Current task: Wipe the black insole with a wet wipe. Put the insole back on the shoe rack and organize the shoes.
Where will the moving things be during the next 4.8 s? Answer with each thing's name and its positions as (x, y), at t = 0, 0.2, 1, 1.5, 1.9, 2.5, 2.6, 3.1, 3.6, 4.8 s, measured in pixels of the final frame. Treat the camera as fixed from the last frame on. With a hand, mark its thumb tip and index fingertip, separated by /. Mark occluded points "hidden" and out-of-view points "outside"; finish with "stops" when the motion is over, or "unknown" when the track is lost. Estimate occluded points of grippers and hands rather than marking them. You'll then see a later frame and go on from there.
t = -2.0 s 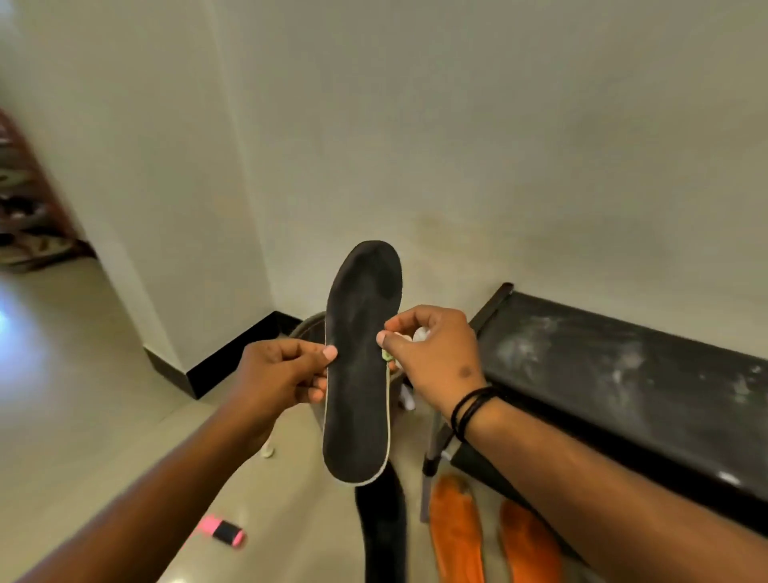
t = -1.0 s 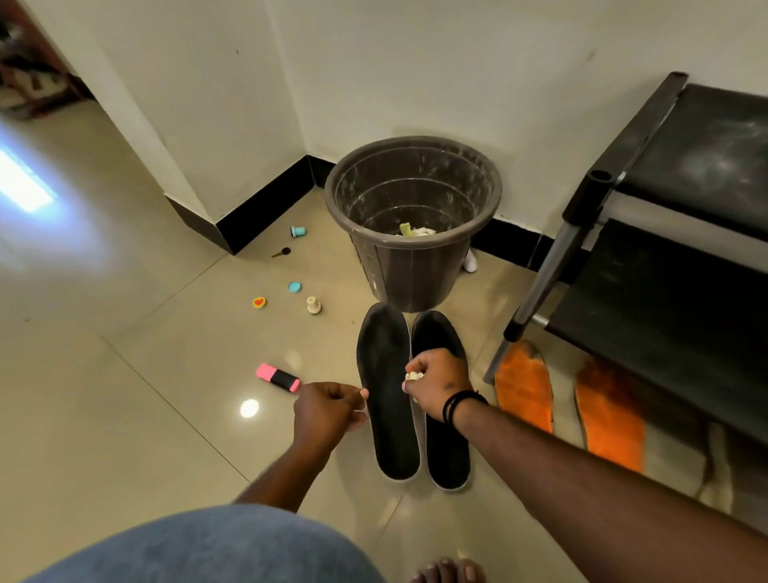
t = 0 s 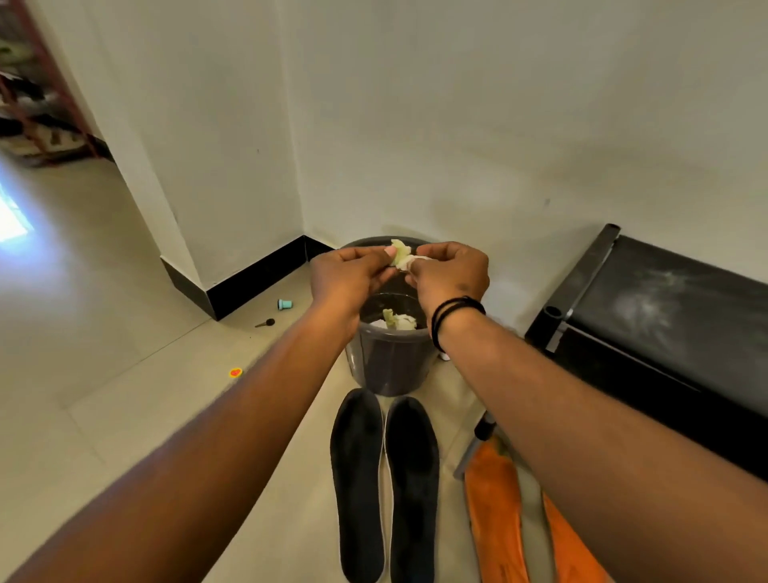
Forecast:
black insole: (359, 483) (359, 483) (359, 483) (365, 481) (352, 493) (554, 211) outside outside (709, 304) (652, 293)
black insole: (412, 490) (412, 490) (412, 490) (408, 487) (383, 505) (584, 258) (747, 193) outside outside (724, 333)
crumpled wet wipe: (402, 255) (402, 286) hidden hidden hidden hidden hidden hidden hidden hidden
left hand: (392, 257)/(389, 256) (392, 271)/(384, 265) (372, 458)/(361, 455) (368, 495)/(336, 456) (336, 467)/(326, 480) (493, 188)/(468, 222) (662, 122)/(620, 158) (756, 247)/(709, 254) (647, 295)/(634, 280) (626, 286)/(621, 260)
right hand: (411, 265)/(412, 252) (409, 266)/(416, 260) (404, 459)/(414, 453) (401, 510)/(433, 451) (378, 478)/(381, 483) (546, 200)/(598, 247) (765, 129)/outside outside outside outside

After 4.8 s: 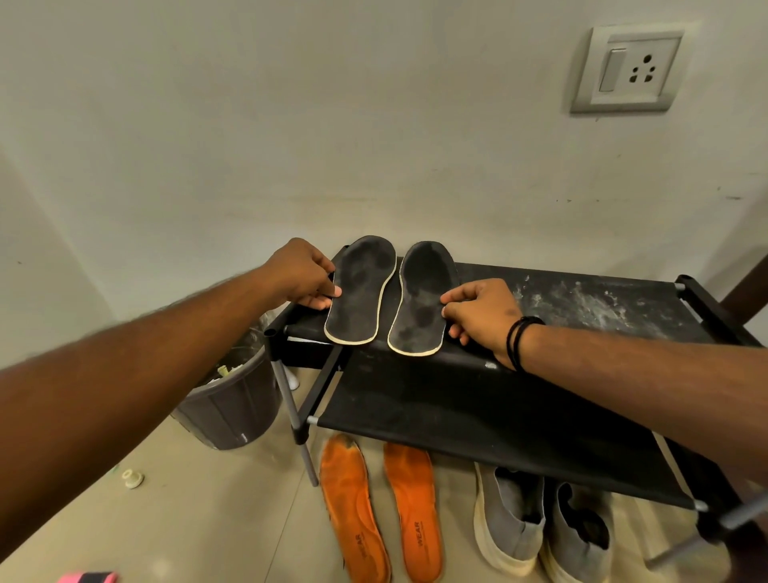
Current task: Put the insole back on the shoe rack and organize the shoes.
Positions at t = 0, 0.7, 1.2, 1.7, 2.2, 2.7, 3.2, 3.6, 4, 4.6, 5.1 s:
black insole: (421, 299) (419, 298) (418, 296) (421, 279) stops
orange insole: (353, 510) (353, 510) (353, 510) (353, 510) (353, 510) (348, 486) (359, 500) (374, 524) (354, 563) (377, 423) (440, 293)
orange insole: (414, 511) (414, 511) (414, 511) (414, 511) (414, 511) (409, 506) (408, 509) (399, 511) (399, 519) (473, 385) (518, 320)
left hand: (334, 293)/(333, 275) (339, 292)/(335, 278) (356, 261)/(340, 269) (427, 295)/(413, 322) (367, 548)/(358, 555) (379, 508)/(351, 488) (356, 510)/(348, 487) (366, 501)/(361, 496) (344, 516)/(336, 515) (358, 346)/(347, 351) (422, 262)/(417, 237)
right hand: (448, 313)/(443, 306) (440, 307)/(441, 306) (434, 296)/(436, 290) (385, 384)/(394, 391) (405, 522)/(421, 525) (415, 500)/(431, 470) (422, 507)/(423, 481) (411, 498)/(405, 477) (395, 491)/(390, 491) (458, 344)/(434, 336) (550, 317)/(541, 231)

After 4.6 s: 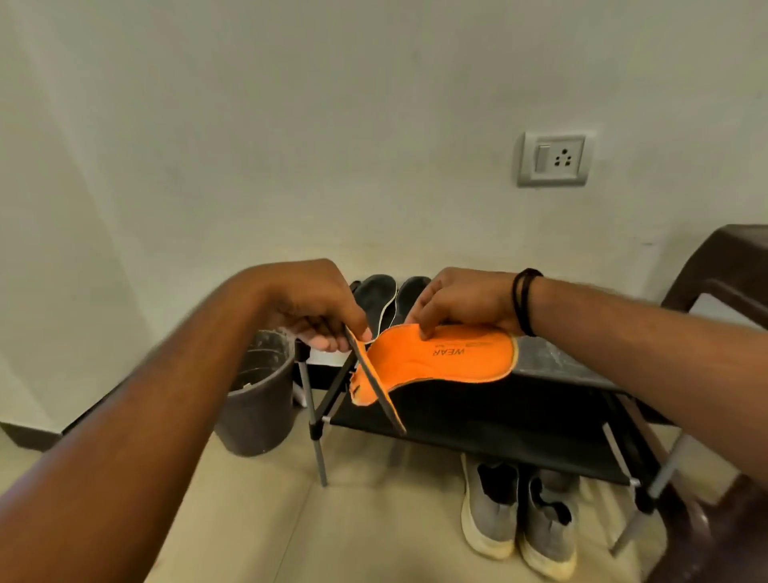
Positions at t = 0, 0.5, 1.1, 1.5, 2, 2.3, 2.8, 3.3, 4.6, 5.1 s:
orange insole: (374, 380) (417, 304) (481, 328) (488, 338) (492, 328) (495, 329) (498, 330) stops
orange insole: (434, 358) (470, 322) (537, 326) (544, 334) (548, 334) stops
left hand: (363, 329)/(357, 334) (404, 284)/(401, 269) (467, 310)/(455, 292) (475, 332)/(472, 329) (481, 334)/(476, 320) (484, 335)/(475, 323) (486, 333)/(477, 325) (486, 335)/(478, 325) (482, 337)/(479, 327) (487, 319)/(482, 315)
right hand: (423, 329)/(410, 328) (485, 318)/(484, 266) (553, 324)/(545, 291) (572, 344)/(566, 329) (576, 337)/(568, 322) (576, 339)/(566, 328) (583, 340)/(573, 331) (582, 340)/(571, 331) (575, 337)/(568, 339) (571, 331)/(566, 319)

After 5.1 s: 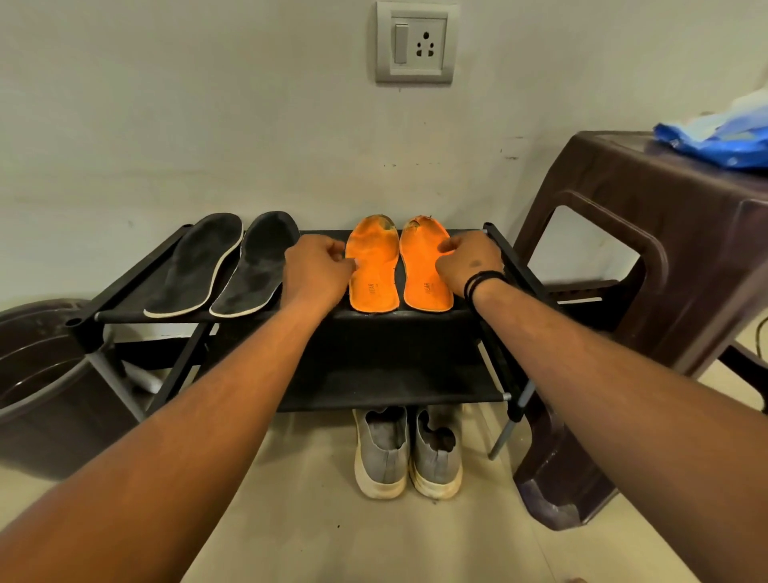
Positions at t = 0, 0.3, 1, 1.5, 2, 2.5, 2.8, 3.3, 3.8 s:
grey slip-on shoe: (382, 451) (382, 451) (384, 437) (384, 444) (359, 555) outside (311, 528) (327, 396) (323, 358)
grey slip-on shoe: (436, 451) (436, 451) (437, 436) (435, 439) (428, 522) (446, 548) (416, 493) (409, 386) (385, 355)
left hand: (354, 255)/(349, 250) (411, 311)/(410, 329) (412, 483)/(394, 436) (397, 475)/(389, 466) (376, 553)/(361, 530) (357, 582)/(333, 556) (326, 517)/(309, 499) (325, 443)/(335, 428) (330, 379)/(329, 370)
right hand: (447, 258)/(442, 245) (449, 303)/(442, 289) (415, 474)/(438, 436) (439, 462)/(439, 452) (426, 537)/(434, 506) (452, 554)/(460, 492) (419, 516)/(435, 468) (408, 431)/(411, 418) (393, 380)/(395, 366)

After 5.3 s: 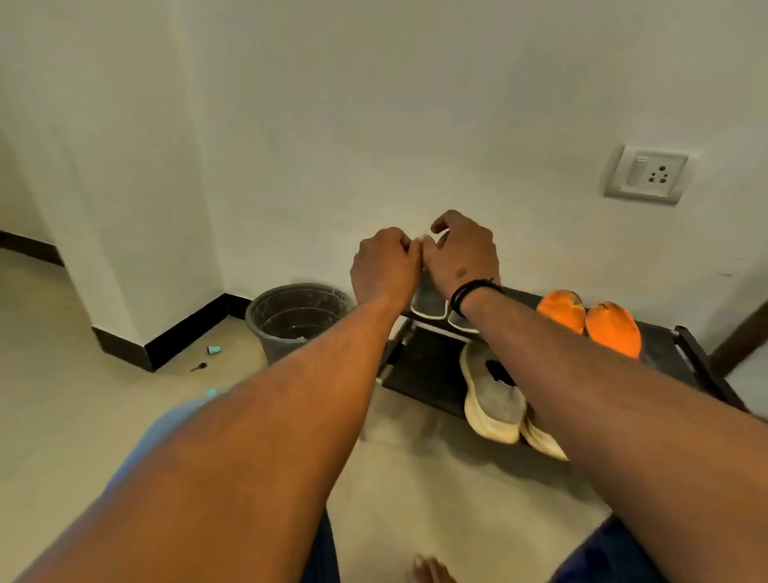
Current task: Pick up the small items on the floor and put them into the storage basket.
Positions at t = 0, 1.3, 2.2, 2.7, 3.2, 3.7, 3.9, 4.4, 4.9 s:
pink and black highlighter: hidden (208, 458) (190, 388) (203, 119) outside outside outside outside outside
small cream spool: hidden hidden (211, 381) (245, 121) outside outside outside outside outside
left hand: (409, 234)/(407, 253) (209, 460)/(212, 443) (191, 392)/(194, 394) (208, 149)/(215, 150) outside outside outside outside outside
right hand: (417, 232)/(424, 227) (222, 418)/(207, 398) (212, 382)/(213, 376) (247, 140)/(251, 148) outside outside outside outside outside

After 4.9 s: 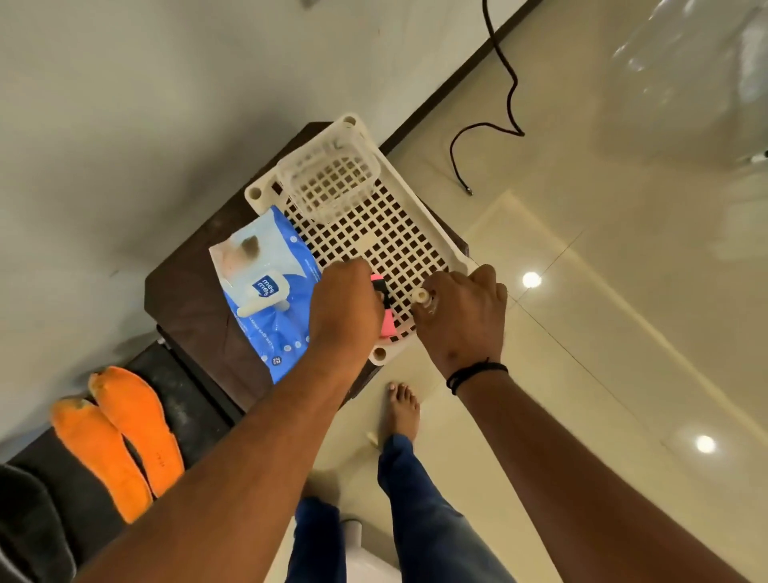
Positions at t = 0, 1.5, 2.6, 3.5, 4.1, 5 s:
pink and black highlighter: (383, 305) hidden hidden hidden hidden outside
small cream spool: (421, 297) hidden hidden hidden hidden outside
left hand: (370, 290)/(367, 278) outside outside outside outside outside
right hand: (424, 303)/(429, 296) outside outside outside outside outside

